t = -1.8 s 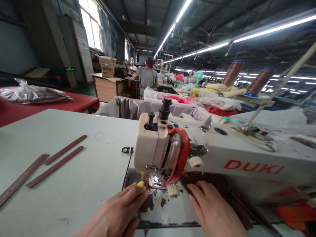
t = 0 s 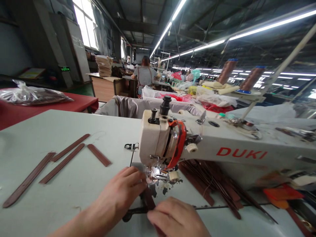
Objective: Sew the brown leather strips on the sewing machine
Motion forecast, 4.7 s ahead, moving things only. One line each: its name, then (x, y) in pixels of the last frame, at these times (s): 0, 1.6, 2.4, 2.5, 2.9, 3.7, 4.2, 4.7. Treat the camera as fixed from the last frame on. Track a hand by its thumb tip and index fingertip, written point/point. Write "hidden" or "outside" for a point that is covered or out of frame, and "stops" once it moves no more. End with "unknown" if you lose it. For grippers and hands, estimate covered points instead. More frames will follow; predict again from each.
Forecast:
brown leather strip: (150, 203) (148, 174) (144, 195) (146, 195) (148, 195) (149, 180) (147, 171) (141, 170)
left hand: (144, 189)/(146, 196) (143, 194)/(157, 183) (141, 186)/(143, 178) (143, 186)/(145, 181) (141, 199)/(159, 187) (142, 196)/(155, 181) (141, 197)/(155, 184) (138, 162)/(141, 169)

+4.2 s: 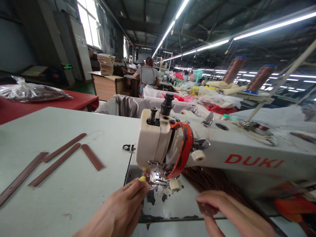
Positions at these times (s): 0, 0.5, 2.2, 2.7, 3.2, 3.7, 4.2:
brown leather strip: (146, 176) (140, 174) (126, 156) stops
brown leather strip: hidden (151, 208) (148, 179) (145, 190) (143, 201) (145, 202) (147, 201)
left hand: (138, 205)/(154, 191) (136, 165)/(140, 173) (134, 203)/(156, 191) unknown

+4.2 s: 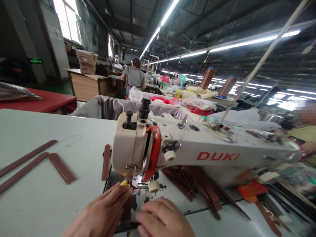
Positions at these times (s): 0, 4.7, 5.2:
brown leather strip: (127, 207) (93, 165) (93, 165)
left hand: (120, 208)/(136, 192) (116, 213)/(137, 194) (123, 174)/(122, 168)

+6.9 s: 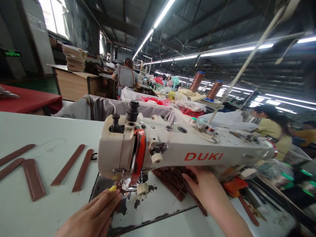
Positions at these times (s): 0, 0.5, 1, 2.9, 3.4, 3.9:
brown leather strip: hidden (110, 192) hidden (76, 169) stops
brown leather strip: hidden hidden (109, 235) hidden hidden (112, 217)
right hand: (191, 173)/(187, 170) (188, 174)/(183, 173) outside unknown

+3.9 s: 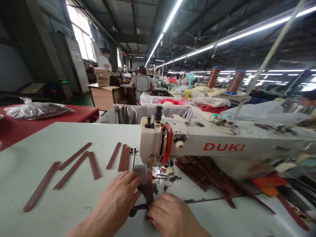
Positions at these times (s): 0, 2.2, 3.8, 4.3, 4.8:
brown leather strip: (149, 190) hidden (126, 157) stops
brown leather strip: hidden (152, 198) (150, 173) (148, 182) (146, 192)
left hand: (138, 191)/(146, 185) (131, 167)/(144, 165) (138, 198)/(157, 182) unknown
right hand: (151, 212)/(148, 219) (151, 208)/(146, 203) unknown

